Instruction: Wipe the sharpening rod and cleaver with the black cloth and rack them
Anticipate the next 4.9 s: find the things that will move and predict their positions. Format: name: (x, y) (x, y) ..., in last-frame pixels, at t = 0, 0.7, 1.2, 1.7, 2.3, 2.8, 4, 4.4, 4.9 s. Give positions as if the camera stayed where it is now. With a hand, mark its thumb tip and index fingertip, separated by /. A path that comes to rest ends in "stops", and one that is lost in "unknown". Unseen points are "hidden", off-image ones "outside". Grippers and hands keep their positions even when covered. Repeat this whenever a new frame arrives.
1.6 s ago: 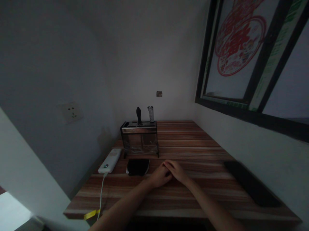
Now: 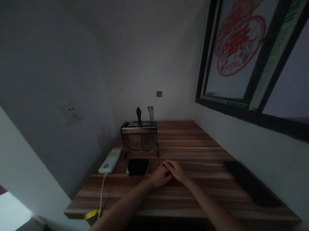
left hand: (171, 176)/(177, 172) (172, 176)/(177, 172) (172, 176)/(177, 172) (172, 176)/(177, 172) (171, 176)/(177, 172) (172, 176)/(177, 172) (172, 176)/(177, 172) (172, 176)/(177, 173) (158, 162)/(161, 163)
right hand: (165, 162)/(161, 165) (165, 162)/(161, 165) (165, 163)/(161, 165) (165, 163)/(161, 165) (165, 163)/(162, 165) (165, 163)/(161, 166) (165, 163)/(161, 165) (165, 163)/(161, 166) (168, 157)/(165, 159)

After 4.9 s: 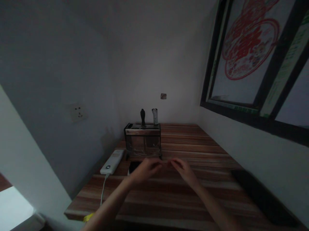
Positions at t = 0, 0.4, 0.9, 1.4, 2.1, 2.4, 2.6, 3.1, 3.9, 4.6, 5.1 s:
black and steel knife rack: (143, 140) (143, 140) (143, 141) (143, 141) (153, 141) (165, 141) (172, 144) (178, 148) stops
black cloth: (134, 167) (134, 167) (134, 167) (134, 167) (134, 167) (134, 167) (134, 167) (134, 167) (134, 167) (134, 167) (139, 173)
black-handled sharpening rod: (143, 124) (143, 124) (143, 124) (143, 124) (154, 125) (165, 124) (172, 126) (179, 131) (176, 130) stops
left hand: (161, 167)/(164, 168) (121, 134)/(121, 130) (128, 137)/(130, 131) (128, 137)/(130, 131) (138, 136)/(139, 128) (149, 138)/(147, 125) (155, 139)/(152, 126) (161, 144)/(159, 133) (154, 142)/(154, 132) (140, 166)/(142, 160) unknown
right hand: (171, 162)/(168, 164) (166, 145)/(166, 142) (156, 139)/(157, 128) (156, 139)/(156, 131) (167, 139)/(167, 132) (179, 139)/(178, 133) (187, 140)/(185, 135) (193, 145)/(192, 139) (195, 147)/(192, 139) (158, 182)/(155, 179) (146, 171)/(141, 167)

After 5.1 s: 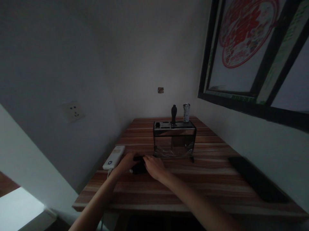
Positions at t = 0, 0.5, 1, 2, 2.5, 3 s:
black cloth: (139, 165) (147, 172) (171, 174) (172, 166) (172, 166) (176, 160)
right hand: (147, 163)/(142, 160) (152, 170)/(151, 165) (174, 169)/(170, 162) (175, 159)/(174, 156) (176, 159)/(175, 156) (182, 154)/(180, 151)

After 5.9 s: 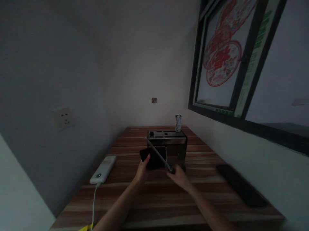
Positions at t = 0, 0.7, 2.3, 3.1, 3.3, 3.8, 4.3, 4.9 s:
black cloth: (154, 158) (160, 166) (148, 159) (126, 151) (127, 151) (137, 155) (158, 166) (155, 163)
black-handled sharpening rod: (160, 156) (160, 157) (151, 161) (152, 164) (152, 164) (151, 163) (150, 161) (150, 159)
left hand: (150, 156)/(151, 153) (157, 163)/(163, 162) (151, 159)/(151, 157) (130, 151)/(129, 149) (131, 151)/(129, 148) (142, 156)/(141, 153) (163, 170)/(162, 166) (160, 167)/(158, 164)
right hand: (167, 173)/(168, 175) (168, 173)/(166, 173) (164, 175)/(162, 173) (161, 174)/(163, 172) (161, 175)/(163, 172) (162, 176)/(162, 174) (165, 177)/(162, 176) (162, 175)/(161, 174)

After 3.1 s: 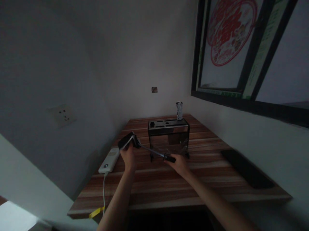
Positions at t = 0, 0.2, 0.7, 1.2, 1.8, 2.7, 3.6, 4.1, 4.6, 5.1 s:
black cloth: (128, 141) (129, 141) (139, 144) (161, 154) (158, 151) (133, 137) (160, 154) (161, 154) (153, 148) (137, 138)
left hand: (132, 141)/(132, 139) (132, 141)/(131, 138) (144, 145)/(143, 142) (165, 157)/(164, 153) (162, 154)/(161, 152) (136, 137)/(135, 135) (165, 157)/(164, 153) (164, 157)/(163, 154) (157, 150)/(156, 146) (138, 141)/(137, 138)

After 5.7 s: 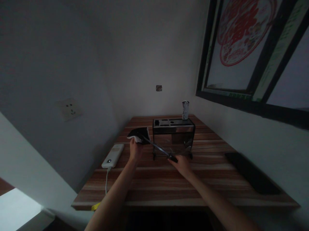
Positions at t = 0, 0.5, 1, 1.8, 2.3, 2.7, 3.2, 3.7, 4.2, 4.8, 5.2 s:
black cloth: (144, 137) (147, 139) (163, 151) (167, 154) (162, 151) (151, 143) (137, 137) (145, 141) (162, 152) (165, 155) (161, 151)

